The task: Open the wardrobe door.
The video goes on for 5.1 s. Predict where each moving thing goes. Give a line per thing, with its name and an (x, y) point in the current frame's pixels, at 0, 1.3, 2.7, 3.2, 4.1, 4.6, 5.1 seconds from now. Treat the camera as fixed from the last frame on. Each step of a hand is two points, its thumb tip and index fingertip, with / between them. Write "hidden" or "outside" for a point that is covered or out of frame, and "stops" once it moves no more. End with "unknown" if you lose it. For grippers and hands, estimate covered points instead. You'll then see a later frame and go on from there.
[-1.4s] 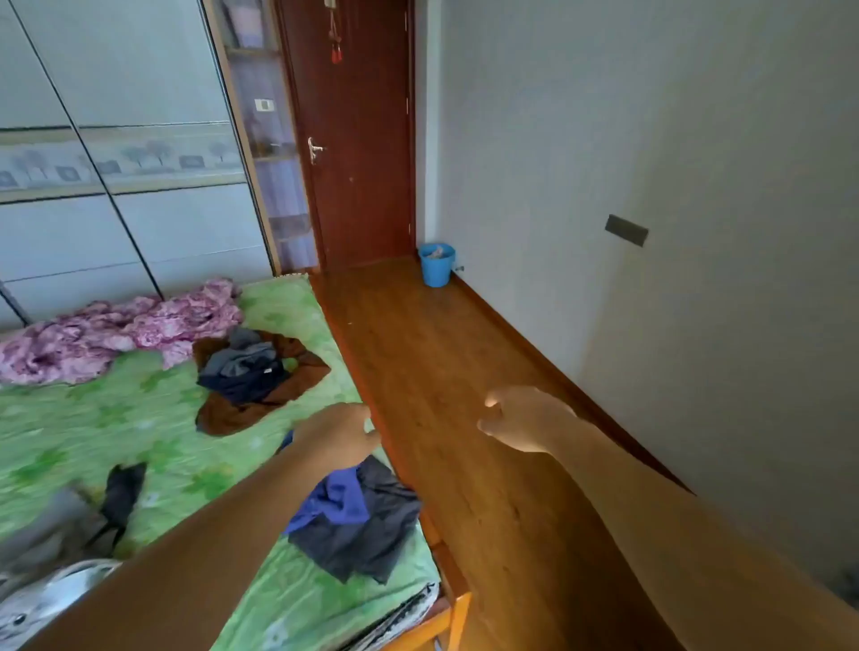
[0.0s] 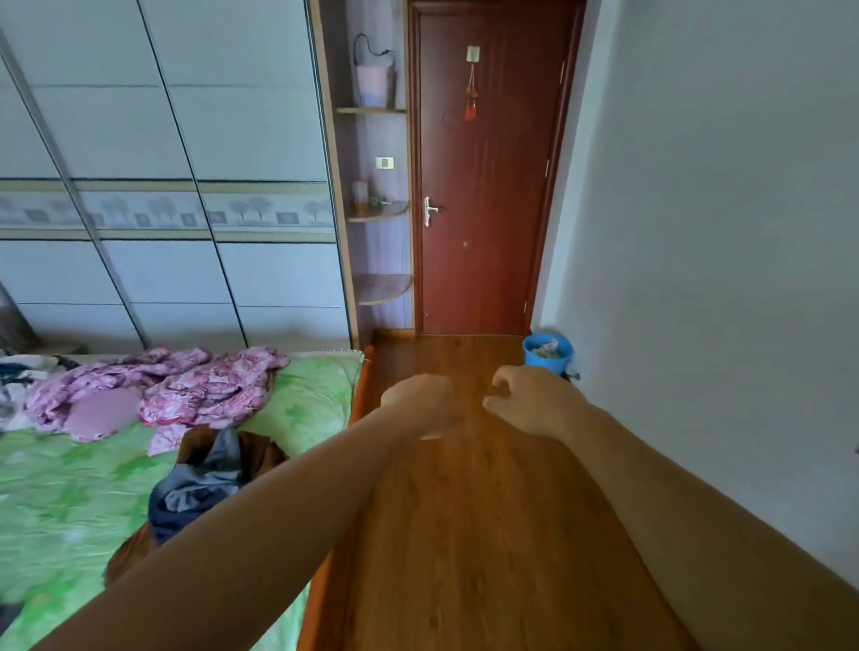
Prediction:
white sliding wardrobe door: (255, 134) (255, 134) (255, 134) (271, 143) (247, 141) (216, 144) (183, 138)
left hand: (457, 404)/(447, 398) (388, 233)/(382, 233) (330, 174)/(320, 168) (333, 173)/(324, 173) (301, 174)/(298, 175) (265, 175)/(261, 178) (228, 175)/(224, 177)
right hand: (483, 396)/(492, 379) (407, 226)/(407, 225) (343, 173)/(343, 171) (341, 175)/(345, 176) (294, 135)/(297, 115) (256, 140)/(260, 120) (218, 142)/(221, 120)

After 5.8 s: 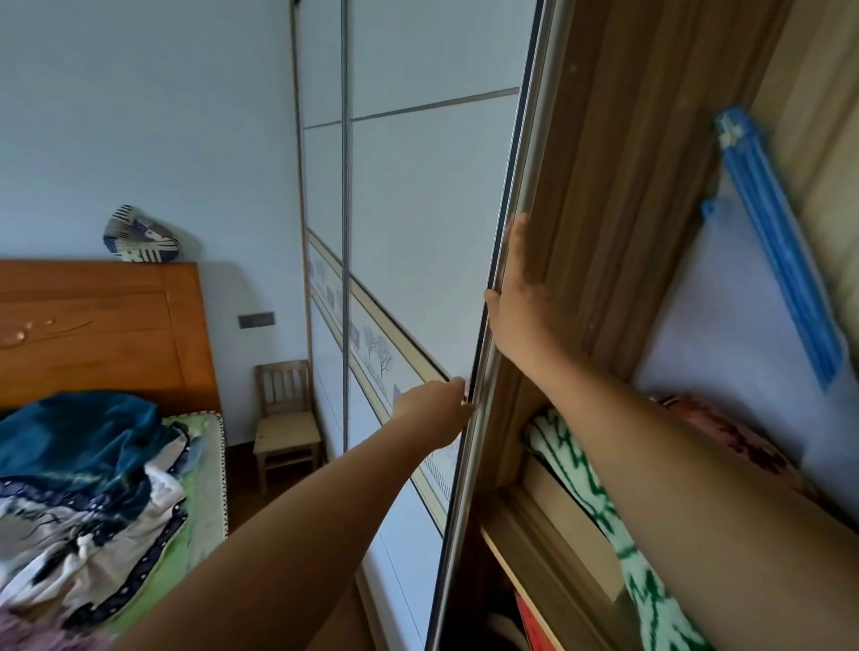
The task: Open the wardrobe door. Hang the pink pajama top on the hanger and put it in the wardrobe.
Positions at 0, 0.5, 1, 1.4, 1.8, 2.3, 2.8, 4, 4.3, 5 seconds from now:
white sliding wardrobe door: (416, 248) (289, 164) stops
left hand: (471, 397)/(456, 389) (252, 523)/(235, 512) outside outside outside outside outside unknown
right hand: (494, 288)/(532, 218) (361, 481)/(365, 449) outside outside outside outside outside unknown

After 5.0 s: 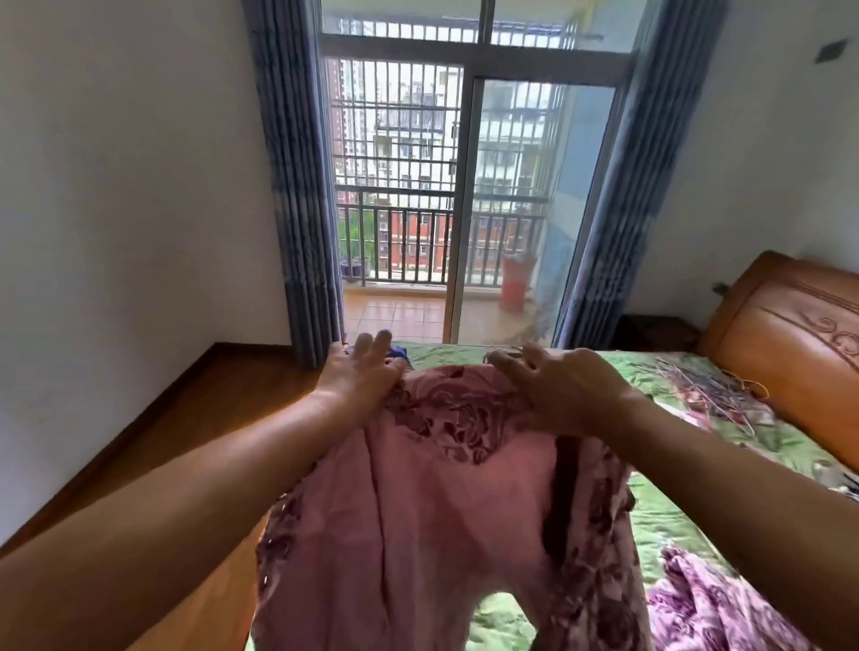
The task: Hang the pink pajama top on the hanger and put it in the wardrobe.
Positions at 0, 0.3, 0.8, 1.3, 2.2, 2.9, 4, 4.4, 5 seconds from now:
pink floral pajama top: (450, 510) (466, 512) (536, 502) (781, 594) hidden hidden hidden hidden hidden
left hand: (375, 387)/(400, 362) (389, 381)/(404, 376) (468, 344)/(481, 336) (751, 380)/(731, 380) unknown
right hand: (506, 413)/(493, 352) (584, 378)/(562, 360) (804, 467)/(762, 421) outside unknown

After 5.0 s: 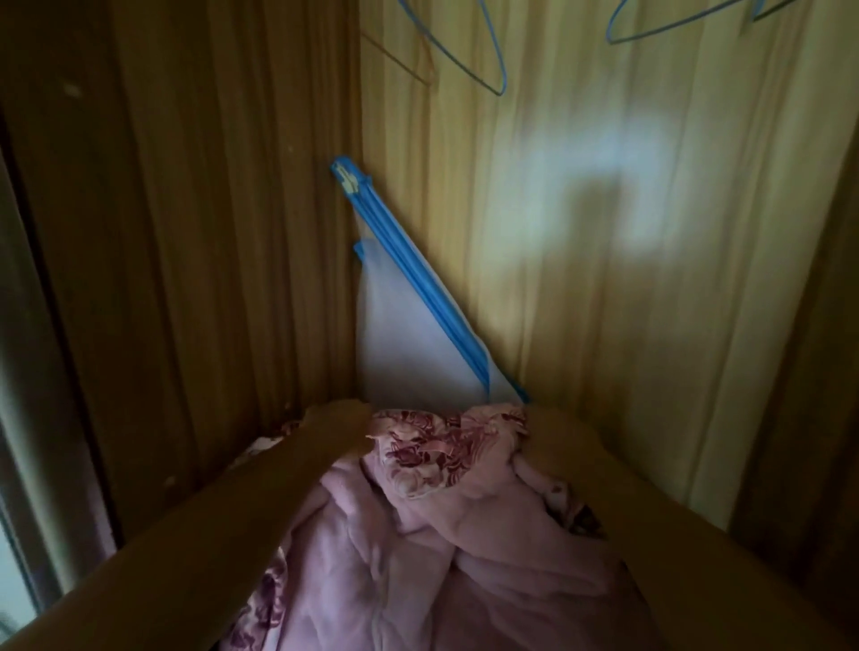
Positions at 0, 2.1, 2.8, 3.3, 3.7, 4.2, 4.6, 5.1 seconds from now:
pink floral pajama top: (436, 544) (409, 434) (409, 434) (438, 588) (485, 597) (447, 572) (450, 561) (466, 497)
blue wire hanger: hidden (494, 133) (404, 392) (416, 426) (437, 447) (450, 447) (472, 425) (474, 308)
left hand: (372, 439)/(371, 418) outside (426, 322)/(409, 327) (428, 358)/(420, 368) (456, 366)/(453, 378) (443, 378)/(447, 385) (343, 421)/(346, 399) (451, 305)/(434, 325)
right hand: (519, 437)/(527, 424) (556, 145)/(579, 145) (447, 343)/(433, 360) (545, 429)/(546, 416) (505, 334)/(492, 320) (498, 413)/(497, 369) (520, 393)/(534, 360) (506, 328)/(527, 309)

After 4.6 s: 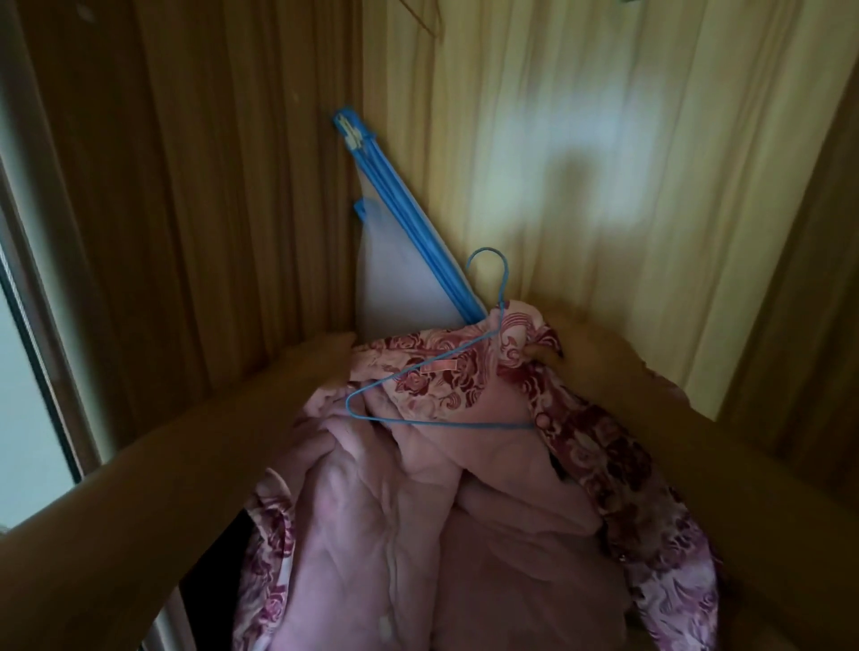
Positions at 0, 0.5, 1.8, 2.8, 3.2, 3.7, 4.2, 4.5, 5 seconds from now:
pink floral pajama top: (456, 497) (477, 435) (431, 148) (381, 133) (394, 142) (408, 143) (421, 150) (425, 155) (430, 176)
blue wire hanger: (476, 376) (514, 249) outside outside outside stops
left hand: (350, 373)/(352, 354) (464, 257)/(449, 276) outside outside outside outside outside (397, 10)/outside (424, 217)/(413, 209)
right hand: (524, 345)/(536, 315) (514, 281)/(534, 264) outside outside outside outside outside outside (489, 213)/(487, 203)

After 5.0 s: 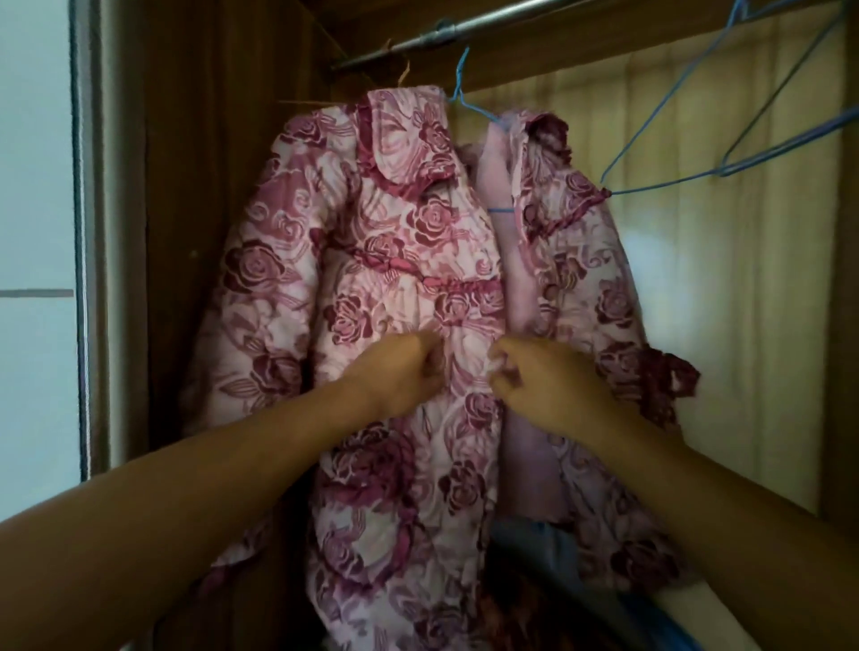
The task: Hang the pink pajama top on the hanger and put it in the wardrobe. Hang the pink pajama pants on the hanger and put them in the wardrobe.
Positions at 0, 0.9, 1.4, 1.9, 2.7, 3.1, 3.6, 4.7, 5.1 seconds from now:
pink floral pajama top: (443, 342) (446, 353) (451, 336) (438, 323) (432, 337) (435, 353) (435, 353) hidden hidden
left hand: (439, 377)/(429, 370) (461, 243)/(423, 223) unknown
right hand: (497, 373)/(495, 361) (533, 249)/(552, 225) (558, 171)/(563, 161) (485, 174)/(476, 163) (490, 352)/(499, 313) (513, 533)/(519, 519) outside unknown

